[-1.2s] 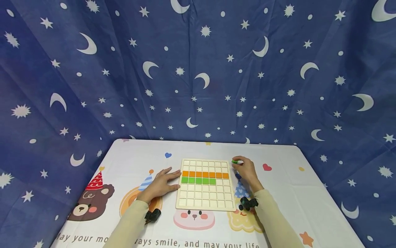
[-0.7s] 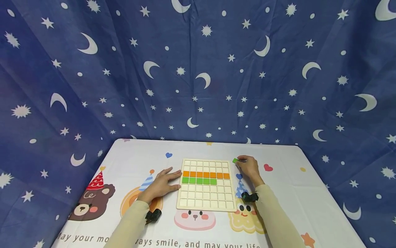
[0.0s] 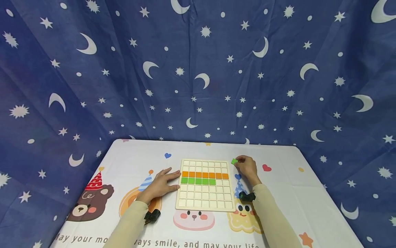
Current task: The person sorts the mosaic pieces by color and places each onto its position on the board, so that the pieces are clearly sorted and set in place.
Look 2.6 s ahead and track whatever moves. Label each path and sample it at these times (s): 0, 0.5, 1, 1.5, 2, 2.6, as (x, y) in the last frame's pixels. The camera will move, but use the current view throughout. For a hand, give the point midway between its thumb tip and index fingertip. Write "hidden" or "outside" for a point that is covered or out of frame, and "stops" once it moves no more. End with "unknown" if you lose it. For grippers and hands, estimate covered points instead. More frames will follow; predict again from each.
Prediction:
green square mosaic tile: (234, 161) (233, 164) (229, 168) (226, 174) (222, 178) (220, 180)
right hand: (236, 161) (236, 164) (230, 168) (227, 174) (224, 177) (221, 179)

